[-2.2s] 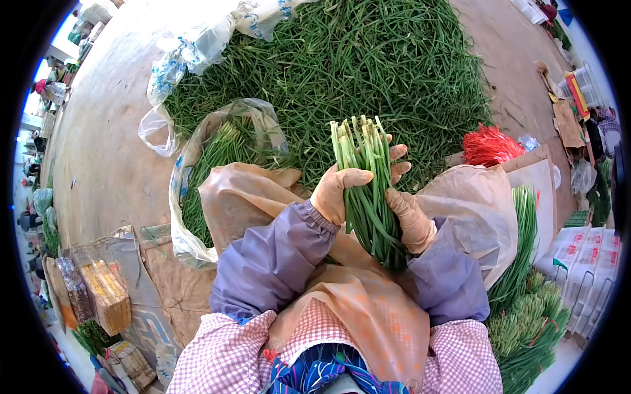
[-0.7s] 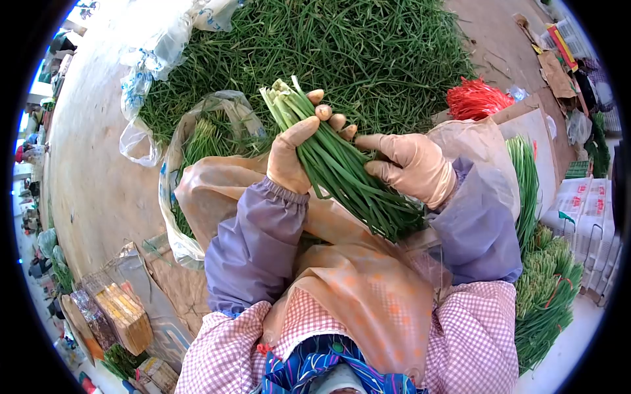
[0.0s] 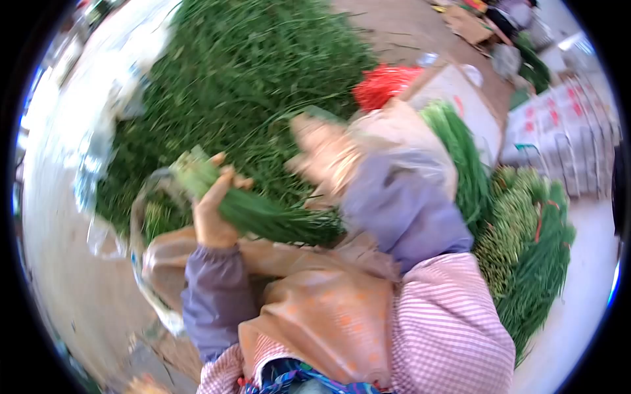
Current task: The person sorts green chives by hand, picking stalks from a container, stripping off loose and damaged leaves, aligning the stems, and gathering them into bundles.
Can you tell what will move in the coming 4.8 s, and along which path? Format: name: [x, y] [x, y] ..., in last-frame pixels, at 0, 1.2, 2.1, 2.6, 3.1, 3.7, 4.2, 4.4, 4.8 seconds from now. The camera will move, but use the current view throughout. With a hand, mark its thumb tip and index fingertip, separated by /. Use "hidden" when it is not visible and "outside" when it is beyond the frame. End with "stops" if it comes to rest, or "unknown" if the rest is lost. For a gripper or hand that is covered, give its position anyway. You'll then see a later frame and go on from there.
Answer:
bunch of green chives: [251, 207] [455, 123] hidden hidden hidden hidden hidden hidden hidden
bunch of green chives: hidden hidden [159, 226] [146, 247] [167, 235] [179, 119] [122, 192] [193, 208] [233, 220]
left hand: [227, 176]/[220, 156] [123, 280]/[122, 271] [160, 223]/[141, 217] [142, 239]/[134, 230] [180, 239]/[163, 230] [163, 249]/[159, 238] [86, 217]/[118, 140] [176, 253]/[197, 219] [244, 299]/[268, 244]
right hand: [294, 171]/[300, 130] [465, 120]/[470, 101] [180, 235]/[181, 235] [148, 229]/[147, 207] [156, 234]/[158, 215] [168, 82]/[172, 63] [110, 79]/[110, 81] [169, 73]/[167, 83] [208, 103]/[207, 110]

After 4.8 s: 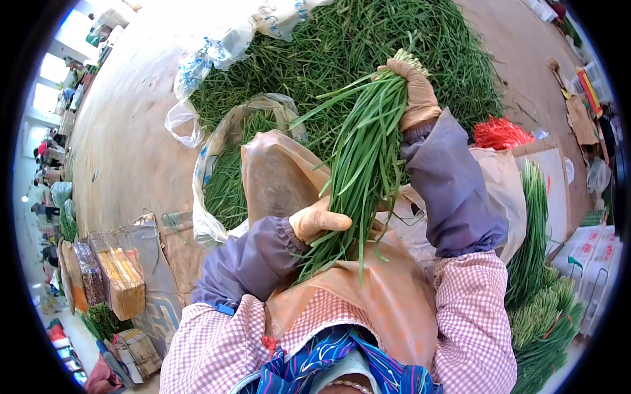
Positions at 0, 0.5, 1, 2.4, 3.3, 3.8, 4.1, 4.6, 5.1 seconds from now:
bunch of green chives: [367, 158] [376, 157] [371, 103] [295, 161] [297, 179] [298, 182] [294, 184] [308, 197] [303, 204]
left hand: [347, 221]/[380, 195] [360, 227]/[381, 209] [349, 142]/[349, 131] [255, 226]/[248, 194] [259, 239]/[250, 211] [261, 241]/[249, 205] [258, 238]/[252, 199] [257, 244]/[258, 204] [255, 244]/[262, 207]
right hand: [389, 61]/[384, 66] [405, 72]/[394, 69] [426, 109]/[402, 111] [372, 72]/[363, 74] [408, 117]/[408, 110] [373, 140]/[372, 138] [332, 151]/[337, 118] [398, 100]/[398, 99] [344, 142]/[346, 141]

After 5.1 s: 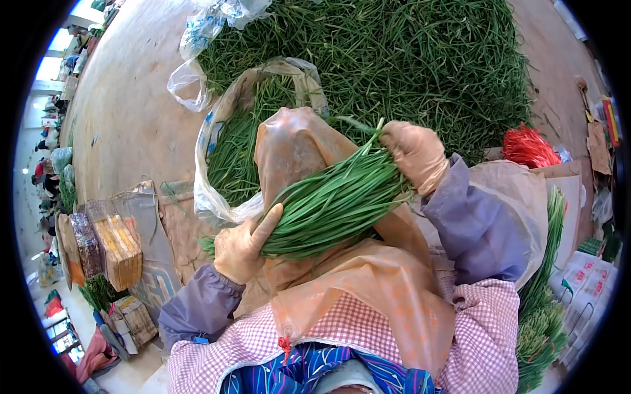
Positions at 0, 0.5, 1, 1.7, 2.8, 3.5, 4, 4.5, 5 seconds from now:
bunch of green chives: [330, 205] [333, 211] [331, 196] [311, 182] [320, 207] [331, 198] [324, 213] [341, 226] [338, 238]
left hand: [268, 243]/[280, 206] [265, 244]/[283, 205] [272, 246]/[280, 216] [273, 260]/[287, 253] [291, 274]/[302, 253] [295, 277]/[310, 262] [278, 296]/[288, 258] [376, 204]/[365, 118] [353, 202]/[362, 142]
right hand: [386, 135]/[387, 133] [370, 166]/[359, 147] [420, 138]/[384, 153] [481, 105]/[473, 104] [367, 128]/[364, 119] [432, 168]/[409, 152] [384, 137]/[357, 128] [404, 143]/[381, 123] [391, 171]/[385, 122]

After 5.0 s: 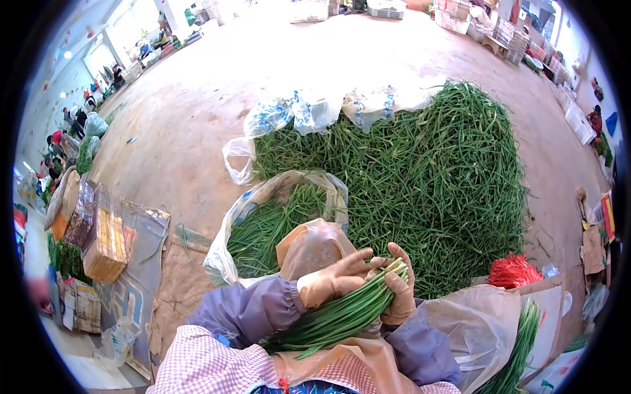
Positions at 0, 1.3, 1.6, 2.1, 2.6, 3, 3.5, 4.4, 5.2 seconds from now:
bunch of green chives: [343, 313] [349, 306] [353, 305] [351, 303] [352, 301] [350, 302] [349, 302] [354, 302] [349, 313]
left hand: [363, 288]/[375, 256] [365, 311]/[372, 288] [363, 312]/[369, 285] [365, 305]/[366, 285] [352, 289]/[364, 278] [361, 304]/[362, 283] [362, 306]/[361, 284] [364, 304]/[365, 288] [367, 312]/[364, 290]
right hand: [390, 276]/[393, 245] [376, 292]/[379, 286] [428, 264]/[429, 266] [375, 285]/[384, 268] [410, 271]/[413, 266] [389, 281]/[393, 279] [393, 269]/[396, 261] [384, 278]/[384, 266] [384, 281]/[379, 264]

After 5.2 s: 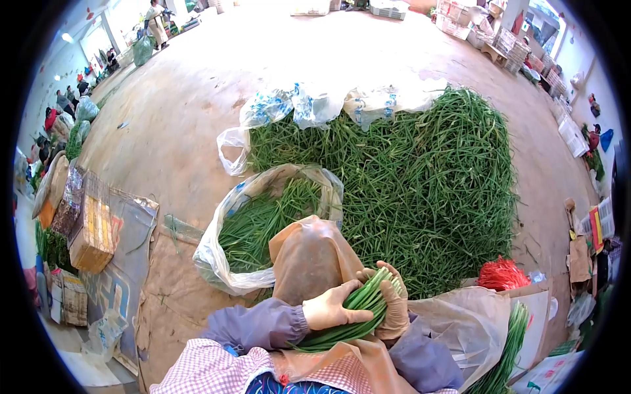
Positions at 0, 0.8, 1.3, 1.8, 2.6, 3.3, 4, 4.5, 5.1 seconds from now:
bunch of green chives: [353, 313] [334, 325] [358, 312] [360, 307] [355, 306] [357, 306] [370, 310] [366, 306] [363, 305]
left hand: [373, 312]/[367, 290] [373, 317]/[382, 299] [364, 318]/[375, 300] [357, 302]/[365, 296] [352, 300]/[360, 295] [347, 296]/[357, 287] [372, 336]/[378, 303] [361, 318]/[372, 302] [367, 323]/[373, 296]
right hand: [391, 282]/[383, 264] [384, 282]/[387, 256] [390, 287]/[388, 267] [394, 297]/[407, 276] [380, 291]/[381, 280] [399, 281]/[402, 270] [391, 288]/[387, 289] [416, 274]/[409, 278] [397, 284]/[396, 277]

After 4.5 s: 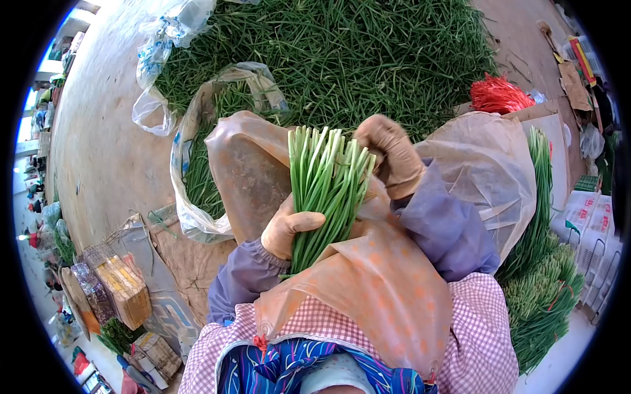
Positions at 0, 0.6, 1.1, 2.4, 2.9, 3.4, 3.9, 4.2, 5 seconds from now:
bunch of green chives: [325, 195] [321, 195] [327, 192] [404, 99] [381, 127] [376, 132] [372, 114] [341, 109] [355, 106]
left hand: [321, 218]/[336, 183] [333, 221]/[332, 175] [332, 229]/[341, 177] [380, 143]/[342, 35] [396, 154]/[407, 101] [400, 141]/[404, 116] [387, 113]/[388, 79] [327, 60]/[334, 45] [364, 95]/[366, 62]
right hand: [374, 122]/[367, 131] [354, 147]/[349, 137] [368, 160]/[341, 122] [441, 32]/[465, 1] [489, 14]/outside [397, 89]/[404, 63] [429, 92]/[424, 75] [388, 145]/[362, 158] [421, 79]/[410, 72]

